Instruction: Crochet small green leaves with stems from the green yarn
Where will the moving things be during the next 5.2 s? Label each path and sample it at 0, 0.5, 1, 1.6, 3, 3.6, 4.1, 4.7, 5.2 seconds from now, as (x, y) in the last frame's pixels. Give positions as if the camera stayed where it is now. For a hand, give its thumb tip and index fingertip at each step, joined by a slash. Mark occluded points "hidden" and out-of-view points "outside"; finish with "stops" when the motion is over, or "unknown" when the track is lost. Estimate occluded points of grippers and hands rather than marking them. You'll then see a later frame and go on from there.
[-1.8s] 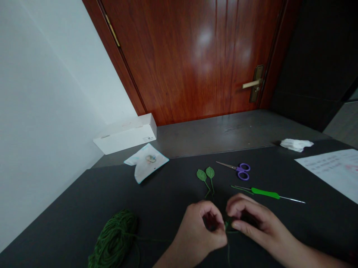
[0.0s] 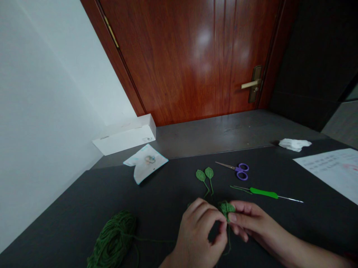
green crocheted leaf with wire stem and yarn tails: (226, 210) (225, 211) (225, 212) (223, 214) (227, 226) (235, 244) (248, 264) (224, 215) (228, 219)
left hand: (219, 223)/(229, 226) (216, 227)/(223, 229) (217, 228)/(222, 228) (220, 230)/(223, 230) (224, 225)/(224, 225) (231, 215)/(228, 219) outside (219, 211)/(222, 216) (216, 209)/(221, 208)
right hand: (226, 216)/(230, 226) (224, 220)/(229, 229) (225, 225)/(226, 232) (229, 225)/(235, 231) (229, 221)/(230, 224) (226, 218)/(224, 217) (227, 207)/(225, 206) (229, 205)/(225, 212) (229, 215)/(231, 222)

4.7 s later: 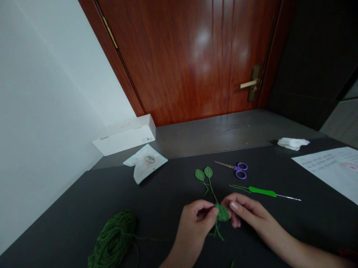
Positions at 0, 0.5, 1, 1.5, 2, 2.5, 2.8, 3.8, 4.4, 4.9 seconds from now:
green crocheted leaf with wire stem and yarn tails: (223, 213) (226, 217) (226, 217) (225, 220) (227, 232) (227, 222) (225, 222) (226, 227) (228, 225) (230, 228)
left hand: (217, 210)/(221, 214) (215, 208)/(220, 207) (219, 215)/(222, 213) (220, 218)/(224, 221) (227, 231)/(221, 230) (220, 229)/(223, 230) (222, 219)/(225, 221) (216, 227)/(219, 224) (216, 219)/(222, 222) (216, 225)/(222, 226)
right hand: (227, 203)/(224, 211) (227, 213)/(229, 220) (229, 214)/(233, 221) (227, 219)/(230, 224) (228, 226)/(230, 233) (228, 221)/(230, 226) (228, 222)/(229, 227) (225, 223)/(229, 228) (226, 217)/(229, 222) (225, 217)/(230, 224)

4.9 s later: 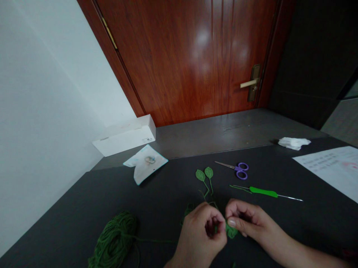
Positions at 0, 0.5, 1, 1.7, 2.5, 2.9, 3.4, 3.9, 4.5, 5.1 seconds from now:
left hand: (217, 226)/(223, 228) (217, 227)/(221, 229) (223, 221)/(224, 221) (228, 218)/(224, 219) (230, 223)/(226, 222) (227, 223)/(227, 222) (230, 224)/(227, 225) (222, 223)/(228, 226) (219, 232)/(224, 229) (219, 232)/(224, 230)
right hand: (227, 219)/(231, 226) (227, 219)/(229, 224) (228, 215)/(230, 222) (234, 221)/(233, 226) (235, 221)/(236, 227) (233, 219)/(237, 227) (236, 220)/(237, 229) (235, 222)/(236, 231) (235, 226)/(232, 232) (235, 225)/(235, 235)

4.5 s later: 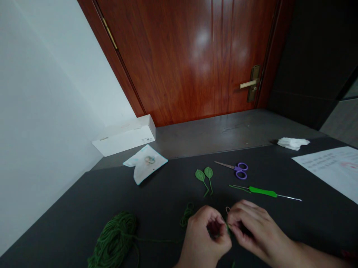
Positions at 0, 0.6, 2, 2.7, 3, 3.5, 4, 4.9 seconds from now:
green crocheted leaf with wire stem and yarn tails: (228, 229) (230, 231) (231, 231) (232, 236) (232, 236) (230, 233) (232, 235) (231, 231)

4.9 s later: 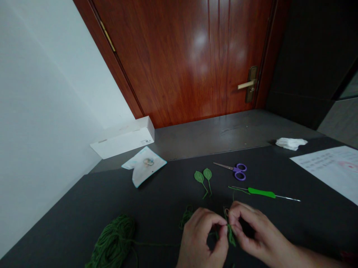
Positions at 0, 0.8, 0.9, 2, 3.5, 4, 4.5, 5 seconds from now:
green crocheted leaf with wire stem and yarn tails: (230, 234) (228, 235) (228, 235) (231, 238) (233, 241) (226, 231) (227, 228) (227, 227)
left hand: (217, 228)/(227, 229) (215, 233)/(221, 233) (215, 232)/(221, 234) (217, 236)/(225, 234) (215, 233)/(225, 236) (210, 229)/(219, 230) (212, 228)/(218, 231) (212, 221)/(220, 223)
right hand: (234, 225)/(236, 233) (233, 227)/(234, 235) (232, 227)/(233, 235) (236, 232)/(239, 242) (235, 228)/(238, 235) (230, 243)/(231, 236) (231, 229)/(229, 233) (228, 219)/(234, 227)

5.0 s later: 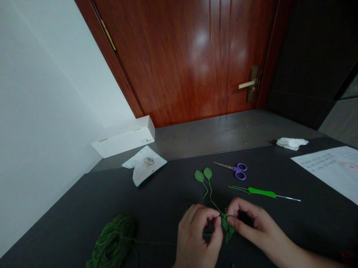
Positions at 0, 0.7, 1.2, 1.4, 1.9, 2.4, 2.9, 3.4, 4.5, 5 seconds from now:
left hand: (212, 220)/(220, 222) (215, 222)/(224, 224) (208, 223)/(216, 226) (207, 222)/(215, 225) (216, 217)/(217, 224) (210, 226)/(218, 226) (219, 220)/(223, 216) (217, 218)/(221, 220) (214, 221)/(221, 223) (214, 224)/(224, 227)
right hand: (228, 218)/(234, 226) (229, 222)/(233, 230) (228, 225)/(230, 231) (225, 222)/(230, 227) (226, 220)/(220, 224) (224, 224)/(225, 229) (226, 218)/(224, 221) (226, 220)/(224, 221) (226, 218)/(225, 222) (228, 226)/(227, 229)

